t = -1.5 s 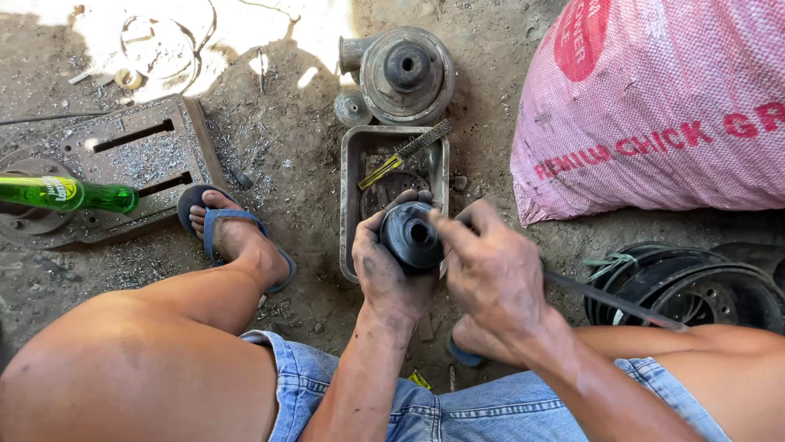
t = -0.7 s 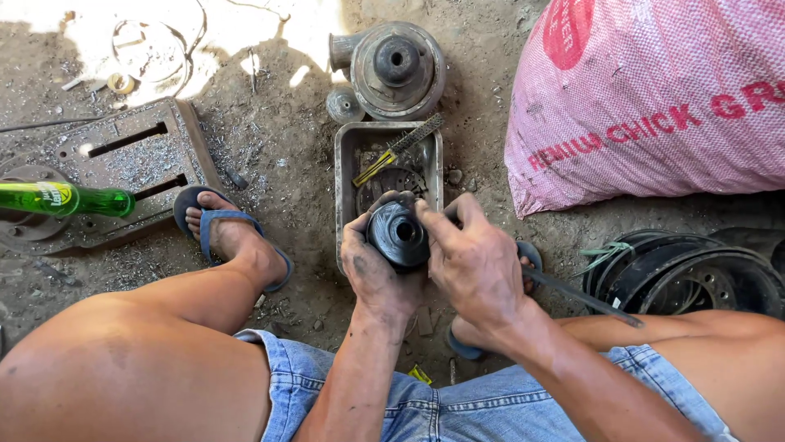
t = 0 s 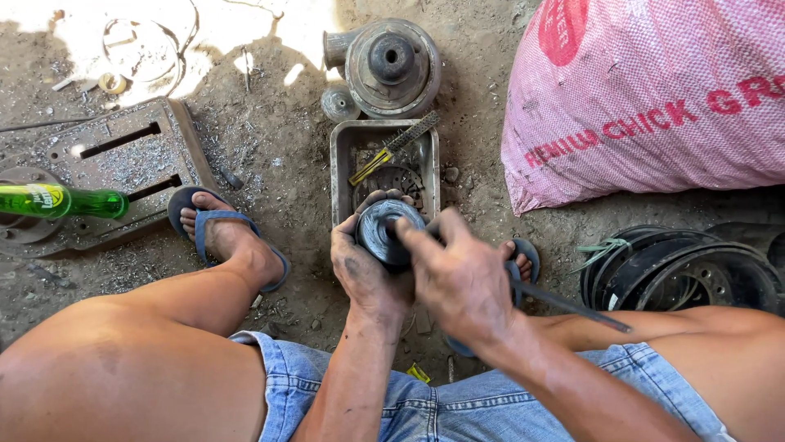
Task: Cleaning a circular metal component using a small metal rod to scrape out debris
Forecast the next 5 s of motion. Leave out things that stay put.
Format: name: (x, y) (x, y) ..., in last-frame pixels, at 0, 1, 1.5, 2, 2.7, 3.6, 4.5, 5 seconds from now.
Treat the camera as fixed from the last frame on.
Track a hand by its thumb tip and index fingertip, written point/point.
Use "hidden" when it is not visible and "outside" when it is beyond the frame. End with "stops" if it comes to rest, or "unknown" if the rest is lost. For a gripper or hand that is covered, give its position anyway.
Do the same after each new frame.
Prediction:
long thin metal scraper blade: (513, 281) (516, 280) (520, 269) (516, 270) (502, 277) (511, 273) (522, 264) (523, 266)
left hand: (375, 207)/(397, 188) (357, 222)/(386, 197) (363, 224)/(391, 199) (363, 221)/(390, 195) (359, 220)/(389, 196) (364, 218)/(397, 195) stops
right hand: (415, 243)/(399, 229) (415, 237)/(401, 225) (427, 222)/(407, 207) (419, 221)/(403, 211) (410, 242)/(393, 233) (407, 236)/(387, 225) (426, 220)/(406, 206) (424, 222)/(408, 204)

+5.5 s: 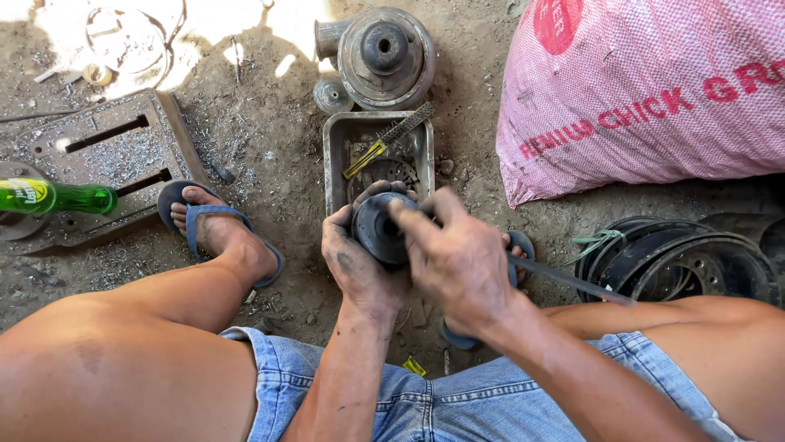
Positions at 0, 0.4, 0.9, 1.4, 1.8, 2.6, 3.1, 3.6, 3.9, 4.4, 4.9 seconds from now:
dark round metal pulley: (384, 227) (384, 227) (401, 229) (392, 228) (395, 231) (390, 231) (386, 227) stops
long thin metal scraper blade: (508, 258) (507, 258) (576, 248) (531, 266) (526, 269) (520, 269) (511, 259) stops
left hand: (348, 213)/(388, 187) (366, 189)/(396, 182) (359, 207)/(405, 175) (373, 211)/(401, 186) (373, 211)/(381, 194) (372, 213)/(381, 189) (362, 208)/(387, 185) (363, 210)/(392, 186) (363, 208)/(392, 185) (362, 208)/(391, 186) (358, 212)/(388, 188)
right hand: (409, 223)/(393, 212) (407, 229)/(389, 216) (465, 197)/(456, 165) (419, 235)/(395, 209) (420, 211)/(408, 187) (420, 218)/(402, 186) (409, 229)/(389, 200) (403, 238)/(385, 209) (403, 231)/(387, 204) (401, 235)/(384, 208) (397, 248)/(373, 226)

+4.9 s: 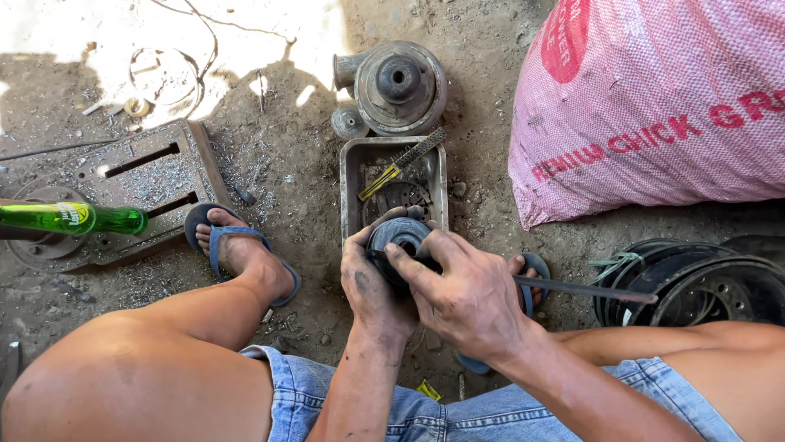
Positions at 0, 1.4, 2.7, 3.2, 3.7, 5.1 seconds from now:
long thin metal scraper blade: (518, 280) (553, 276) (520, 296) (510, 307) (515, 307) (508, 303)
left hand: (373, 234)/(402, 211) (363, 219)/(395, 196) (368, 221)/(392, 203) (366, 224)/(391, 208) (367, 226)/(398, 205) (376, 225)/(405, 202)
right hand: (410, 269)/(387, 247) (445, 232)/(432, 205) (415, 250)/(402, 223) (407, 271)/(391, 241) (411, 257)/(396, 252) (408, 264)/(386, 249)

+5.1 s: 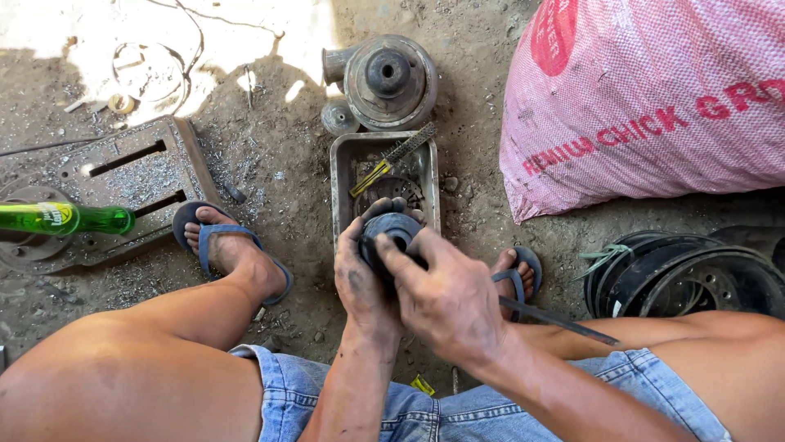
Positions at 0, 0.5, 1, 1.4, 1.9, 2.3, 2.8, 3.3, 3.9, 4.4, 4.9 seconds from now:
long thin metal scraper blade: (498, 298) (501, 297) (501, 295) (514, 281) (513, 286) (502, 297) (543, 284) (523, 293) (528, 294) (549, 281) (515, 296)
left hand: (366, 222)/(395, 199) (357, 222)/(388, 201) (360, 222)/(391, 199) (356, 225)/(387, 202) (362, 223)/(390, 198) (356, 221)/(387, 200) (354, 218)/(392, 195) (358, 225)/(393, 207) (356, 223)/(390, 203) (341, 219)/(392, 196) (358, 227)/(380, 200)
right hand: (397, 261)/(375, 246) (403, 254)/(381, 244) (399, 255)/(378, 238) (415, 231)/(395, 215) (411, 233)/(395, 219) (405, 257)/(382, 239) (436, 233)/(413, 203) (419, 250)/(397, 213) (415, 247)/(395, 208) (430, 231)/(417, 202) (420, 247)/(400, 218)

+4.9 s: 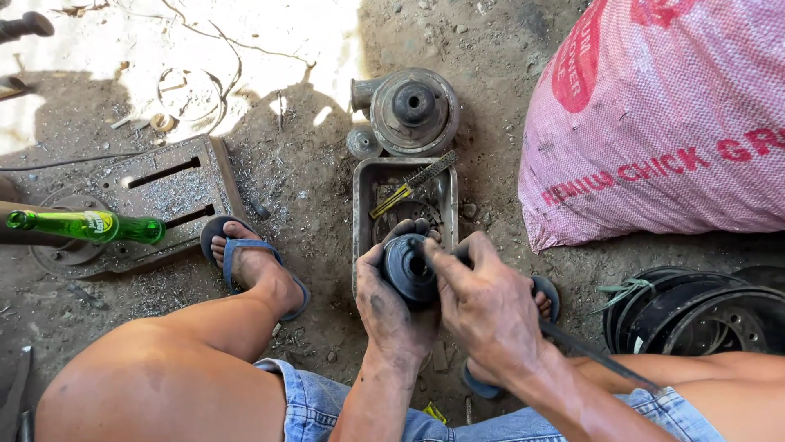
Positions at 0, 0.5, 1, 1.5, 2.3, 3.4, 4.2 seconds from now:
right hand: (443, 270)/(426, 241) (443, 256)/(434, 228) (433, 263)/(424, 235) (434, 274)/(418, 244) (430, 278)/(415, 248) (428, 260)/(419, 233) (437, 256)/(428, 227)

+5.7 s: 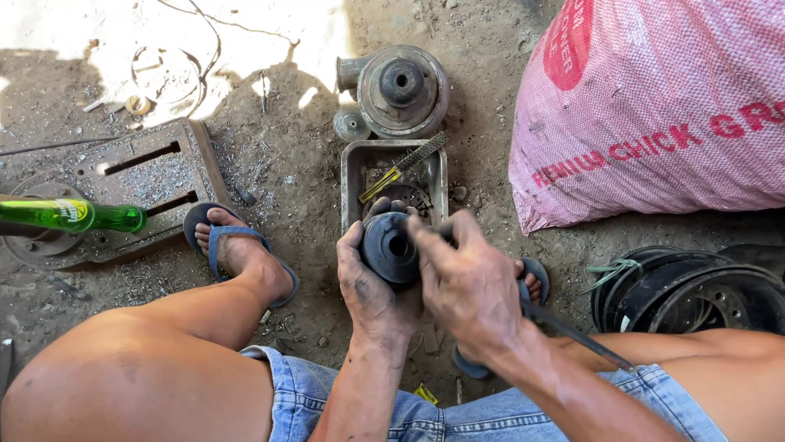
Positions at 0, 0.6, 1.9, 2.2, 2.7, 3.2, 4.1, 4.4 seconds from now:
dark round metal pulley: (392, 248) (396, 250) (395, 250) (398, 252) (396, 251) (397, 252) (407, 244) (409, 244)
long thin metal scraper blade: (516, 301) (518, 296) (515, 298) (516, 296) (515, 297) (516, 299) (486, 273) (552, 297)
right hand: (423, 242)/(407, 228) (431, 238)/(415, 208) (421, 241)/(410, 212) (425, 235)/(413, 209) (428, 238)/(411, 209) (426, 236)/(414, 208) (427, 255)/(418, 224) (463, 208)/(452, 182)

